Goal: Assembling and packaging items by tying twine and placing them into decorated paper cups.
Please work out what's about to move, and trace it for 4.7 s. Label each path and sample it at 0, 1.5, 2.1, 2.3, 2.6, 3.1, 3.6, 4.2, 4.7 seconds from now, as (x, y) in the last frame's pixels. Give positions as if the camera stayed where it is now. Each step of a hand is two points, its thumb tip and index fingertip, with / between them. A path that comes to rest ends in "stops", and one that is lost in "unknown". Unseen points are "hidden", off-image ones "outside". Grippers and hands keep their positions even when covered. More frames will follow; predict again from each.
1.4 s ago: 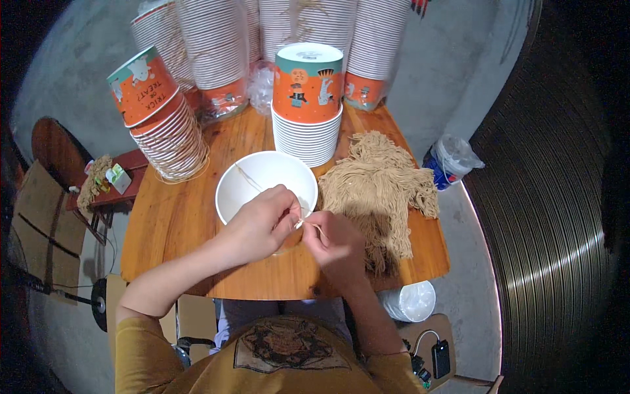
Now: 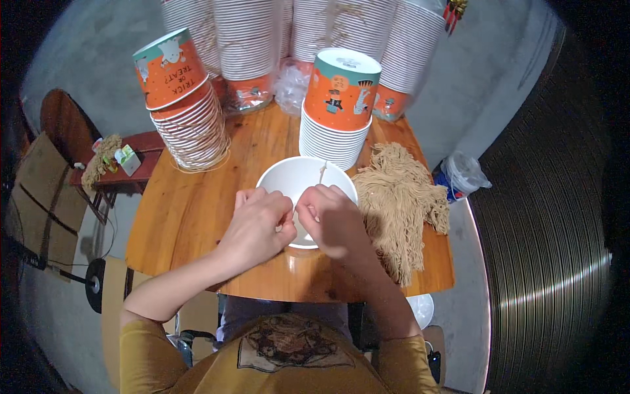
orange Halloween paper cup: (307, 200) (160, 45) (180, 62) (163, 71) (176, 71) stops
orange Halloween paper cup: (342, 91) (342, 91) (342, 91) (342, 91) (345, 88) (348, 57) (373, 28) (362, 145) (257, 165)
orange Halloween paper cup: hidden hidden hidden hidden hidden hidden (347, 74) (290, 129) (174, 123)
left hand: (290, 221)/(283, 223) (82, 198)/(84, 191) (144, 128)/(128, 118) (171, 91)/(132, 75) (183, 103)/(145, 84) (268, 176)/(264, 147) (308, 125)/(303, 105) (280, 148)/(281, 150) (124, 124)/(127, 124)
right hand: (305, 209)/(308, 207) (195, 44)/(197, 53) (242, 110)/(244, 107) (296, 88)/(300, 69) (354, 90)/(364, 74) (373, 49)/(381, 43) (409, 36)/(416, 32) (374, 203)/(383, 207) (287, 189)/(284, 187)

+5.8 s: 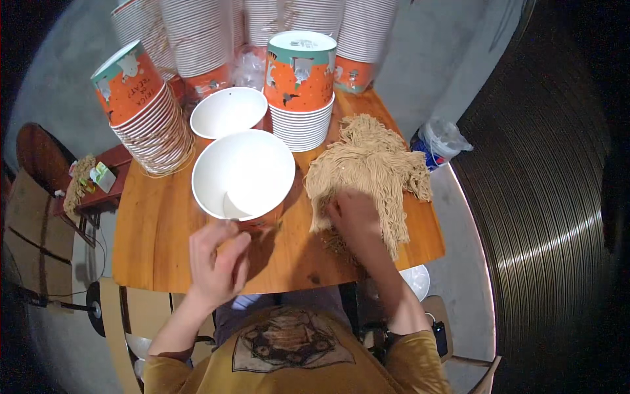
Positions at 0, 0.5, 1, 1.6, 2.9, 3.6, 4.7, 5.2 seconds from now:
orange Halloween paper cup: (243, 179) (243, 179) (243, 179) (252, 173) (233, 198) (232, 196) (218, 202) (184, 214)
strand of tan twine: hidden (295, 220) (301, 238) (325, 235) (278, 238) (268, 238) (258, 206) (229, 220)
left hand: (240, 249)/(244, 234) (258, 270)/(256, 258) (245, 259)/(246, 255) (280, 205)/(280, 186) (253, 242)/(250, 225) (250, 241)/(258, 220) (248, 223)/(252, 200) (219, 221)/(220, 214)
right hand: (328, 208)/(337, 203) (257, 261)/(267, 263) (258, 269)/(260, 259) (322, 225)/(321, 226) (273, 241)/(276, 239) (263, 234)/(269, 233) (254, 215)/(251, 215) (229, 220)/(231, 209)

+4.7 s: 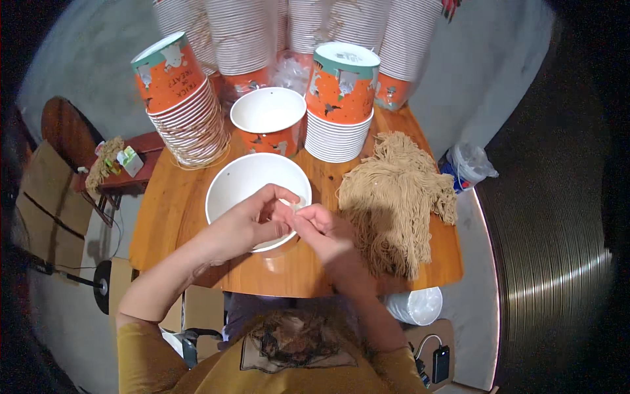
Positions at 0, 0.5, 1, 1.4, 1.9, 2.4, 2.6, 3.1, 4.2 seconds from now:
orange Halloween paper cup: (258, 201) (220, 207) (226, 202) (242, 205) (251, 200) (262, 197) (263, 198) (270, 198) (274, 200)
strand of tan twine: (297, 211) (266, 220) (260, 228) (271, 212) (305, 214) (318, 243) (318, 242) (322, 241) (333, 223)
left hand: (286, 225)/(293, 204) (256, 220)/(258, 213) (262, 216)/(261, 216) (280, 226)/(282, 227) (299, 213)/(298, 218) (302, 225)/(301, 222) (307, 220)/(303, 219) (318, 222)/(308, 221) (306, 224)/(314, 209)
right hand: (292, 219)/(289, 218) (267, 220)/(270, 210) (270, 236)/(264, 237) (268, 173)/(262, 176) (305, 225)/(310, 212) (315, 222)/(322, 218) (317, 220)/(324, 219) (321, 211)/(324, 213) (355, 210)/(348, 205)

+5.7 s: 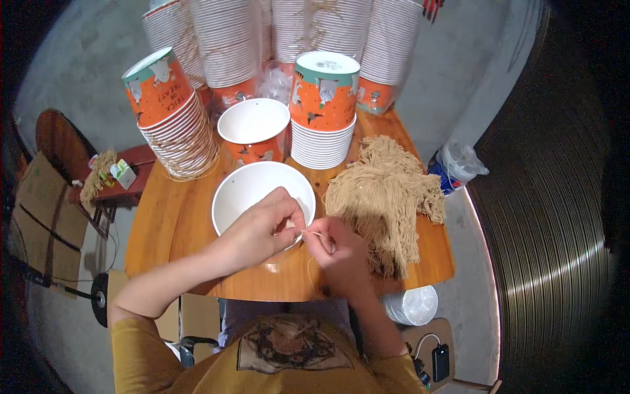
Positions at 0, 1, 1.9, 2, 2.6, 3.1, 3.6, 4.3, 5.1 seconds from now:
strand of tan twine: (317, 235) (311, 243) (318, 254) (317, 254) (321, 240) (309, 233) (309, 233) (319, 237) (319, 236)
left hand: (296, 232)/(296, 226) (294, 230)/(291, 227) (304, 227)/(305, 207) (305, 225)/(305, 204) (301, 233)/(305, 215) (284, 226)/(291, 224) (289, 229)/(292, 227) (298, 227)/(292, 225) (301, 229)/(295, 218)

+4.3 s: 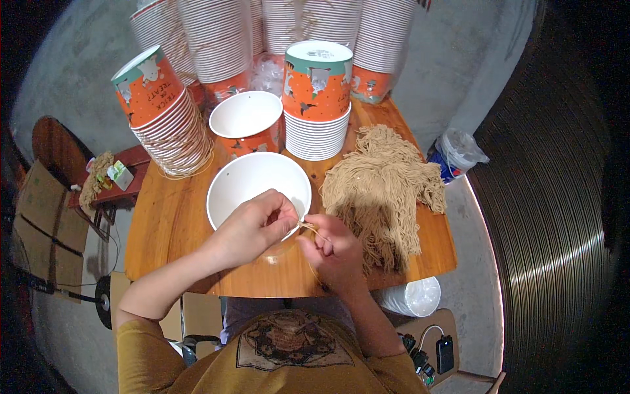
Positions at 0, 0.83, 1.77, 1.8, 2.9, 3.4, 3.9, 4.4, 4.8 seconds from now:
right hand: (308, 234)/(307, 223) (301, 226)/(307, 219) (317, 227)/(319, 218) (318, 226)/(319, 218) (314, 224)/(316, 219) (317, 225)/(319, 221) (316, 227)/(319, 222) (315, 227)/(320, 221) (304, 225)/(310, 216)

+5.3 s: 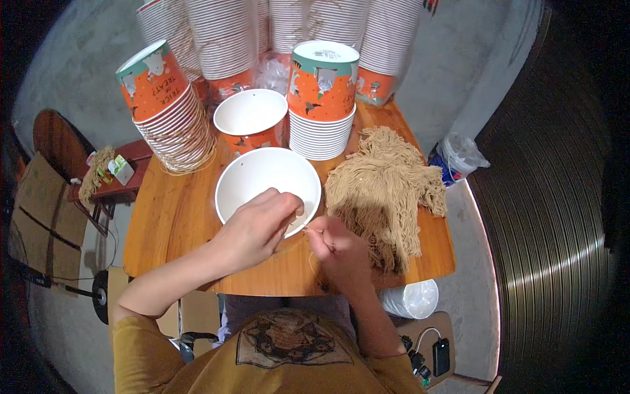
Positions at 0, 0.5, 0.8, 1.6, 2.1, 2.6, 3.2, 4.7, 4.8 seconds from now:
orange Halloween paper cup: (268, 195) (275, 190) (280, 192) (273, 189) (269, 188) (278, 186) (255, 197) stops
strand of tan twine: (312, 232) (303, 206) (283, 196) (277, 196) (274, 201) (272, 186) (280, 180) (304, 178) (303, 178)
left hand: (290, 218)/(292, 210) (277, 244)/(273, 230) (269, 218)/(263, 215) (264, 239)/(263, 222) (260, 247)/(268, 234) (222, 209)/(227, 201) (228, 171)/(228, 151) (273, 225)/(272, 215) (266, 221)/(265, 213)
right hand: (311, 233)/(317, 228) (316, 199)/(318, 195) (287, 192)/(292, 189) (287, 177)/(294, 180) (287, 185)/(289, 185) (309, 161)/(302, 167) (331, 152)/(317, 145) (310, 237)/(316, 240) (310, 235)/(318, 239)

